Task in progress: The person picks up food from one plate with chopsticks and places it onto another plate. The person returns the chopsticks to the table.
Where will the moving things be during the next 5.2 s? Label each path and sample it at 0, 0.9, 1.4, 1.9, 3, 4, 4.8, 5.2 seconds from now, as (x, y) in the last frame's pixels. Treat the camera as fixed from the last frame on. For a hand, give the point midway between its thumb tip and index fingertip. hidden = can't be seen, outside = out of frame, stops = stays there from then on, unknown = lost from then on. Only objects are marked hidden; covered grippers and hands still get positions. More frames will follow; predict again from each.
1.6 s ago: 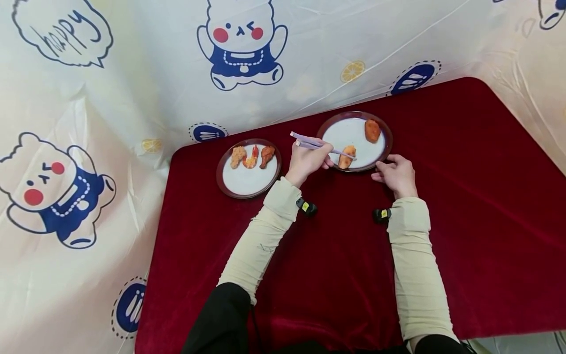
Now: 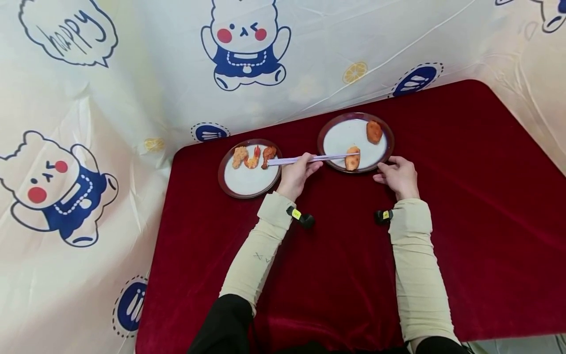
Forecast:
lavender chopsticks: (313, 159) (316, 165) (319, 163) (324, 160) (321, 161) (363, 133) (359, 134) (348, 132)
light orange spotted chicken wing: (352, 158) (357, 159) (362, 159) (366, 158) (363, 154) (365, 156) (350, 157) (343, 157)
left hand: (308, 156) (308, 162) (313, 161) (317, 157) (313, 156) (361, 142) (351, 143) (342, 142)

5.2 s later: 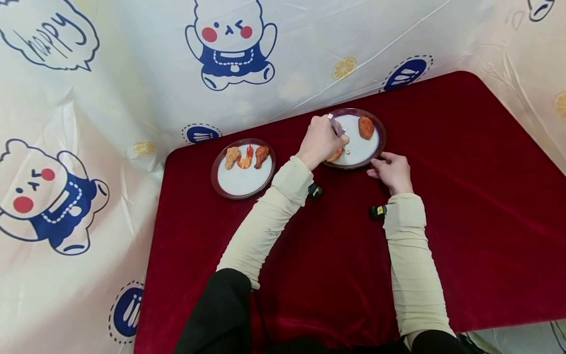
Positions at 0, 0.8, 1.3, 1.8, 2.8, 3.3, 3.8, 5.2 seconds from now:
lavender chopsticks: (338, 129) (338, 122) (348, 121) (355, 124) (346, 122) (317, 130) (302, 139) (298, 138)
dark brown chicken wing: (366, 128) (366, 128) (368, 127) (369, 122) (360, 118) (344, 124) (334, 129) (333, 127)
left hand: (333, 139) (340, 124) (351, 117) (360, 121) (347, 122) (317, 125) (297, 133) (293, 132)

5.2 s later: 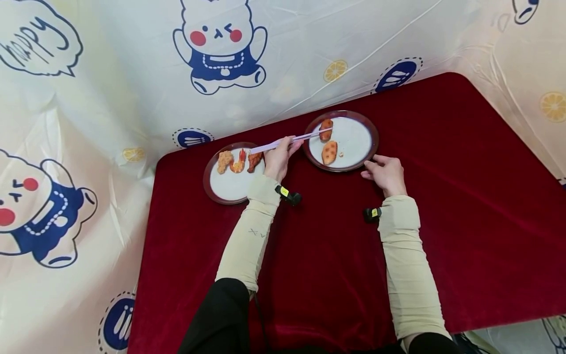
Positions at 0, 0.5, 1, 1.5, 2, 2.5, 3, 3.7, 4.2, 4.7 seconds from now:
lavender chopsticks: (291, 141) (291, 142) (293, 140) (295, 132) (302, 134) (307, 131) (309, 131) (305, 134) (313, 130) (314, 131)
dark brown chicken wing: (325, 130) (327, 132) (328, 131) (333, 128) (338, 122) (341, 121) (344, 122) (346, 123) (349, 123) (354, 124)
left hand: (286, 135) (286, 136) (288, 135) (291, 128) (293, 128) (295, 125) (297, 126) (295, 130) (306, 126) (307, 126)

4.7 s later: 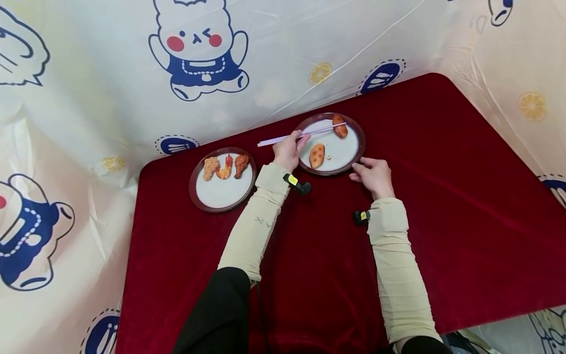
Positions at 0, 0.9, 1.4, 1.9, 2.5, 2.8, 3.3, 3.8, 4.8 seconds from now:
lavender chopsticks: (301, 135) (310, 135) (306, 137) (305, 135) (315, 135) (314, 137) (309, 137) (300, 140) (281, 148)
dark brown chicken wing: (340, 127) (346, 126) (343, 128) (344, 129) (352, 132) (352, 133) (347, 133) (340, 132) (324, 137)
left hand: (293, 130) (300, 132) (298, 133) (298, 131) (306, 132) (305, 134) (301, 133) (293, 137) (274, 145)

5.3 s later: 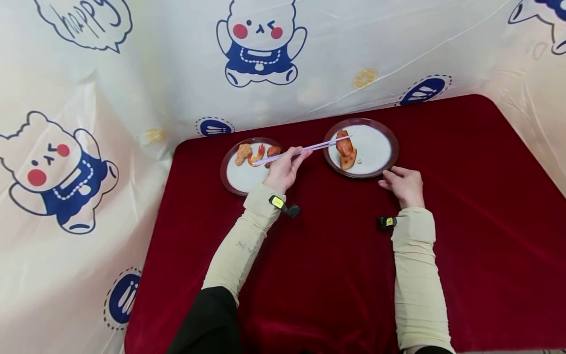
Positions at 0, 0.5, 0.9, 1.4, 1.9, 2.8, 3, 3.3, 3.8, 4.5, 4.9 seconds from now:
lavender chopsticks: (300, 151) (276, 159) (248, 168) (214, 181) (200, 188) (195, 185) (192, 185) (185, 182) (180, 179) (254, 156) (304, 147)
dark brown chicken wing: (344, 144) (318, 150) (291, 155) (258, 166) (244, 173) stops
left hand: (292, 148) (266, 156) (238, 165) (205, 178) (190, 186) (187, 183) (184, 181) (178, 180) (173, 174) (253, 150) (309, 144)

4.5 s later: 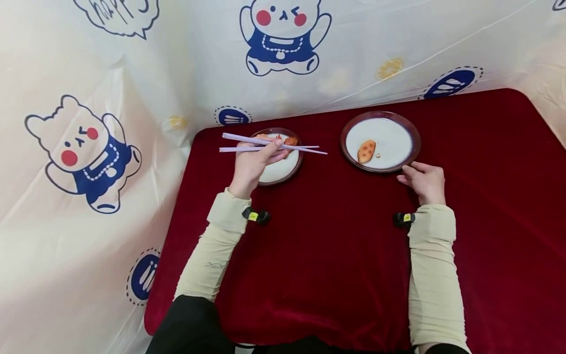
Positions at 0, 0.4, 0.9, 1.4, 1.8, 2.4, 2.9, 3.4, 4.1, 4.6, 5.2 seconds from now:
lavender chopsticks: (273, 147) (324, 139) (350, 138) (369, 130) (379, 133) (367, 123) (371, 120) (366, 118) (335, 126) (333, 136) (355, 131)
left hand: (273, 140) (329, 136) (352, 137) (367, 138) (371, 141) (364, 131) (368, 131) (363, 128) (336, 122) (328, 131) (358, 134)

